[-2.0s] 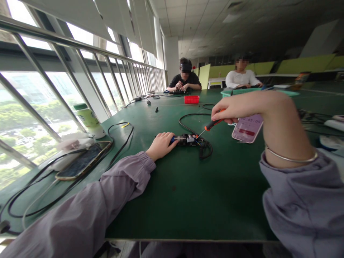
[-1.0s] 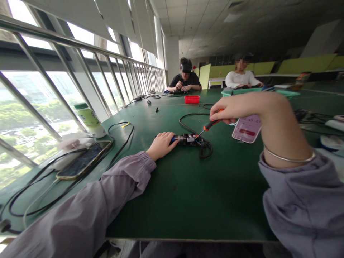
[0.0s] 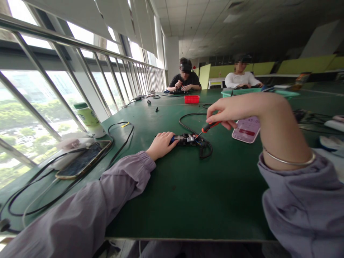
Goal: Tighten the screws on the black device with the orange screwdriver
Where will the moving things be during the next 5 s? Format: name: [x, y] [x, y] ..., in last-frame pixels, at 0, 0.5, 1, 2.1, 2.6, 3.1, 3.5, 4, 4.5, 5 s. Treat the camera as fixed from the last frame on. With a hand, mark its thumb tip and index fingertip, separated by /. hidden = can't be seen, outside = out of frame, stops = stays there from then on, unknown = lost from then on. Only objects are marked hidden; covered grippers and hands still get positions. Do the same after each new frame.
right hand: [207, 124]/[213, 126] [204, 121]/[212, 127] [206, 124]/[209, 124] [204, 123]/[207, 125] [207, 125]/[206, 122] [210, 125]/[205, 120] [209, 125]/[206, 121] [208, 124]/[206, 121] [204, 122]/[209, 127] [205, 123]/[206, 124]

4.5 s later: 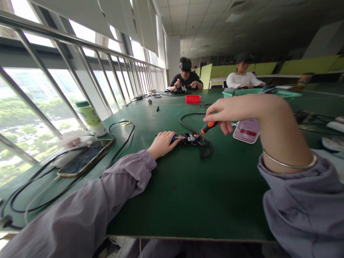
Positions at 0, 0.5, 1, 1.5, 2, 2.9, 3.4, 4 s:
right hand: [205, 123]/[210, 127] [206, 123]/[207, 124] [208, 125]/[205, 121] [206, 125]/[208, 126] [205, 124]/[208, 126] [210, 126]/[208, 123] [204, 124]/[222, 131] [207, 122]/[222, 128]

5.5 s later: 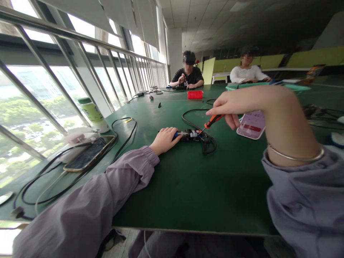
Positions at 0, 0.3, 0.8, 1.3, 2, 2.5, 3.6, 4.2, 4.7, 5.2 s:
orange and black screwdriver: [210, 123] [211, 122] [211, 122] [210, 122] [209, 120] [206, 117] [219, 128] [217, 127] [219, 131] [216, 129]
right hand: [208, 118]/[223, 123] [213, 121]/[219, 120] [207, 119]/[217, 123] [207, 118]/[215, 120] [211, 122]/[210, 118] [203, 116]/[206, 115] [219, 126]/[222, 119] [218, 129]/[224, 115] [217, 128]/[220, 122] [216, 130]/[221, 118]

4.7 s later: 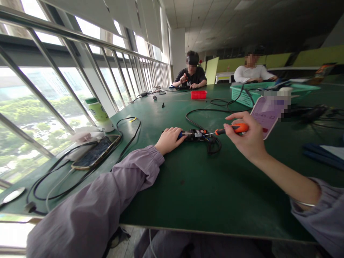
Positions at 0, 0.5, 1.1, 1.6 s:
left hand: [186, 137]/[182, 133] [186, 137]/[183, 132] [187, 139]/[188, 130] [187, 138]/[188, 130]

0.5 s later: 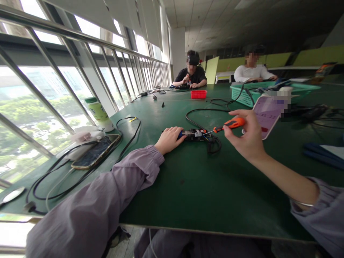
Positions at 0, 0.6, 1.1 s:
right hand: [224, 129]/[230, 116] [223, 129]/[226, 124] [224, 130]/[228, 118]

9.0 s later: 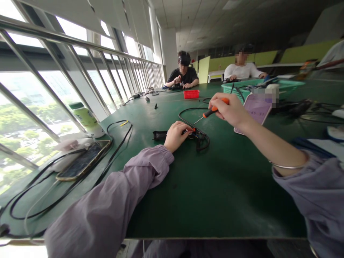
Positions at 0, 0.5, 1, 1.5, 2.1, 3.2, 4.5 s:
orange and black screwdriver: [211, 112] [209, 114] [206, 118] [205, 119] [204, 118] [205, 124] [205, 123]
left hand: [192, 132]/[192, 131] [192, 134]/[193, 135] [187, 137]/[182, 129] [187, 136]/[184, 128] [188, 138]/[187, 129] stops
right hand: [211, 103]/[211, 110] [208, 107]/[209, 115] [207, 112]/[207, 118] [205, 108]/[205, 118] [206, 114]/[201, 105] [200, 117]/[207, 121] [199, 117]/[204, 119]

